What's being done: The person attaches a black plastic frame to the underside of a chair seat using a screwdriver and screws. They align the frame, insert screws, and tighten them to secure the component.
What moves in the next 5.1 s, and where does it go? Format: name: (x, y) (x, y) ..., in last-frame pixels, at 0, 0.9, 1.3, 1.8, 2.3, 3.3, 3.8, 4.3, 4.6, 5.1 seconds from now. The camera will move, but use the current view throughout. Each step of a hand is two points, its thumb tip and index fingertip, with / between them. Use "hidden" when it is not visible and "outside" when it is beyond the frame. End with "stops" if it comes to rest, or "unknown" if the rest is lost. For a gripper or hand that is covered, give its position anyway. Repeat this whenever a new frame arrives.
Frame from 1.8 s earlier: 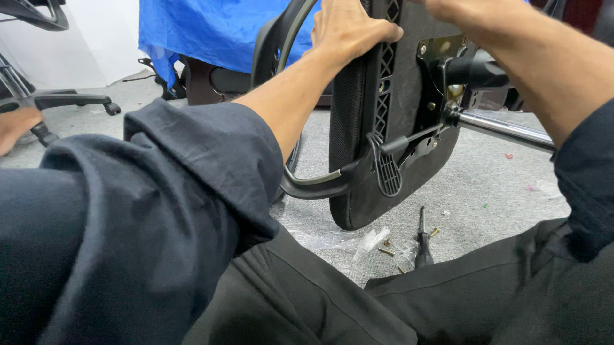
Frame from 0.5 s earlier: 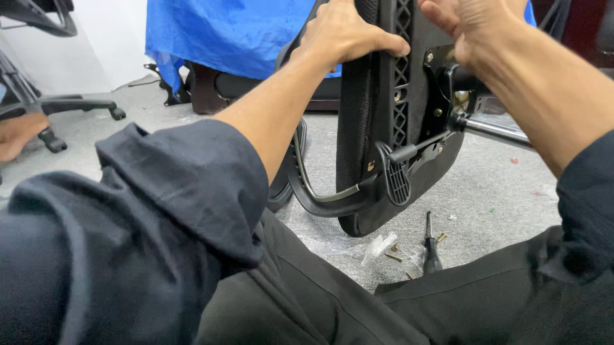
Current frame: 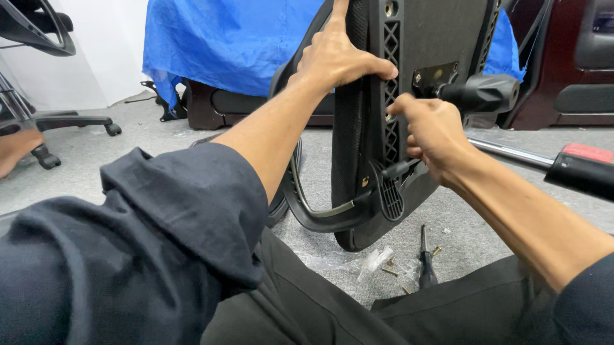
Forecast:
black plastic armrest frame: (284, 77) (285, 65) (274, 64) (272, 80) (272, 63) (273, 94) (266, 104) (269, 101) (275, 102) (270, 85)
left hand: (387, 76)/outside (313, 90)/(282, 32) (303, 51)/(309, 8) (306, 40)/(302, 8) (331, 35)/(284, 5) unknown
right hand: (397, 107)/(410, 111) (367, 97)/(391, 114) (373, 88)/(382, 102) (371, 74)/(402, 75) (373, 77)/(403, 79) (374, 83)/(399, 85) (378, 75)/(392, 77) (372, 81)/(391, 80) (372, 84)/(389, 83) (373, 87)/(389, 88)

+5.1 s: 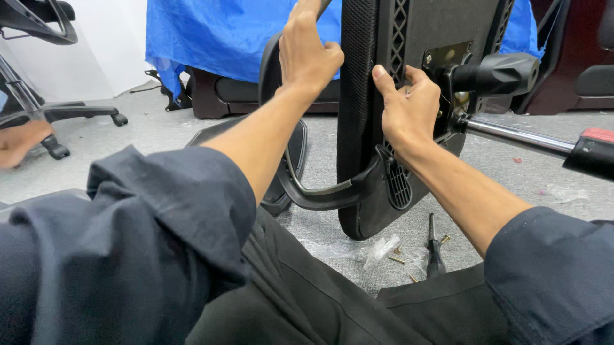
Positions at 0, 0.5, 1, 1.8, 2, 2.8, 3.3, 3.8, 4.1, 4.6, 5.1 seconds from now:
black plastic armrest frame: (272, 69) (275, 68) (274, 68) (281, 65) (284, 66) (295, 66) (288, 64) (284, 67) (285, 63) (284, 68) (286, 68)
left hand: (328, 37)/outside (410, 49)/outside (391, 71)/(336, 14) (389, 68)/(343, 5) (388, 69)/(351, 13) (387, 44)/(363, 18) (398, 41)/(370, 14) (390, 41)/(366, 18) (395, 39)/(372, 27) (383, 41)/(373, 48) (385, 42)/(361, 47)
right hand: (377, 70)/(394, 71) (375, 74)/(395, 71) (377, 77)/(396, 73) (374, 76)/(400, 68) (372, 74)/(400, 68) (374, 76)/(405, 67) (376, 67)/(401, 66) (375, 70)/(400, 62) (376, 65)/(391, 68) (377, 66)/(386, 75) (372, 66)/(386, 85)

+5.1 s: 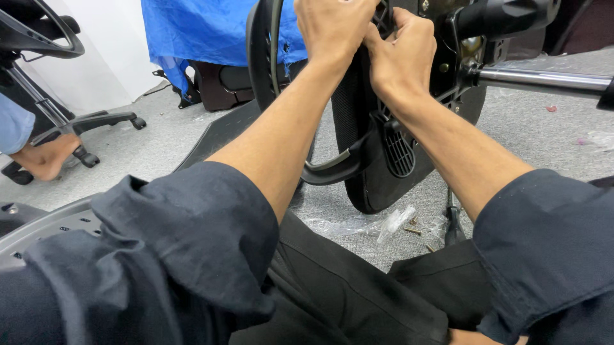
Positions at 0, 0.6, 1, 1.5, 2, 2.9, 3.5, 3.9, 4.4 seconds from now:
black plastic armrest frame: (263, 40) (253, 40) (247, 44) (249, 35) (244, 25) (238, 27) (236, 26) (240, 24) (248, 27)
small metal screw: hidden hidden hidden (427, 22) outside hidden hidden hidden hidden
left hand: outside/(344, 2) (382, 7)/(353, 17) (377, 7)/(344, 12) (385, 11)/outside (383, 11)/outside (381, 14)/outside (382, 12)/outside (381, 11)/outside (379, 15)/outside
right hand: (357, 21)/(376, 41) (356, 22)/(367, 39) (420, 13)/(391, 20) (409, 23)/(407, 27) outside (359, 108)/(389, 112) (354, 105)/(388, 119) (356, 104)/(391, 116) (358, 106)/(388, 103)

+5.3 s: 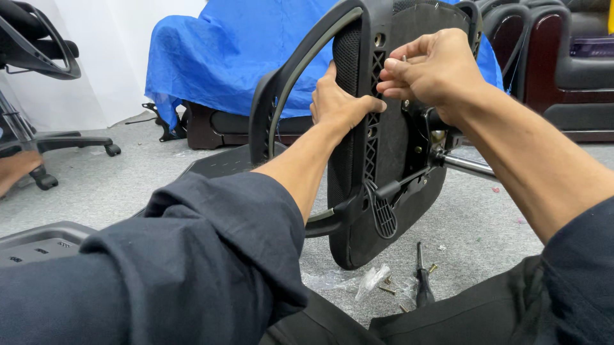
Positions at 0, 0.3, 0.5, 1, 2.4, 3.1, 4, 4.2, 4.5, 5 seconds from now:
small metal screw: (404, 59) (392, 73) (392, 65) (399, 53) hidden hidden hidden hidden hidden (401, 41)
left hand: (381, 108)/(343, 65) (381, 107)/(337, 61) (382, 108)/(346, 66) (382, 108)/(346, 64) (382, 109)/(346, 63) (381, 105)/(345, 57) (379, 104)/(335, 54) (379, 105)/(335, 56) (380, 104)/(336, 59) (379, 105)/(332, 59)
right hand: (388, 60)/(389, 63) (390, 75)/(383, 72) (385, 67)/(382, 68) (393, 55)/(394, 55) (361, 55)/(393, 55) (364, 46)/(385, 67) (363, 44)/(386, 64) (363, 47)/(384, 62) (363, 51)/(382, 60) (400, 46)/(398, 50)

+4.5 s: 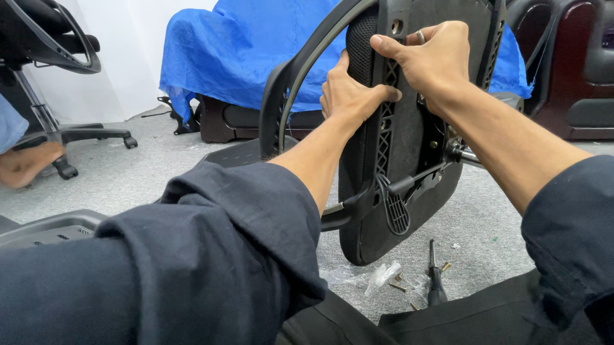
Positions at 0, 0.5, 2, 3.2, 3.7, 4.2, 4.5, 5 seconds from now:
small metal screw: hidden (419, 32) (396, 28) (396, 23) (396, 22) (398, 24) hidden hidden
right hand: (379, 44)/(399, 53) (418, 38)/(417, 42) (399, 28)/(406, 19) (401, 28)/(406, 19) (399, 25)/(404, 17) (401, 31)/(407, 22) (399, 25)/(405, 25) (400, 21)/(405, 25)

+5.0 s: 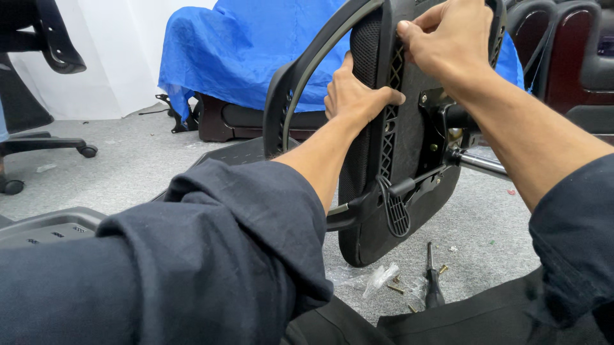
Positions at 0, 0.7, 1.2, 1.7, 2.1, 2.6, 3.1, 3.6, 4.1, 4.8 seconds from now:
black-handled screwdriver: (432, 276) (432, 276) (432, 276) (430, 267) (445, 265) (480, 241) (505, 35) (492, 41) (494, 43) (487, 58)
right hand: (405, 24)/(410, 28) (403, 27)/(409, 30) (431, 136)/(427, 156) (425, 295)/(435, 283) (435, 254)/(441, 271) (507, 229)/(500, 219) (550, 76)/(556, 49) (531, 70)/(544, 32) (534, 63)/(545, 32) (508, 84)/(517, 55)

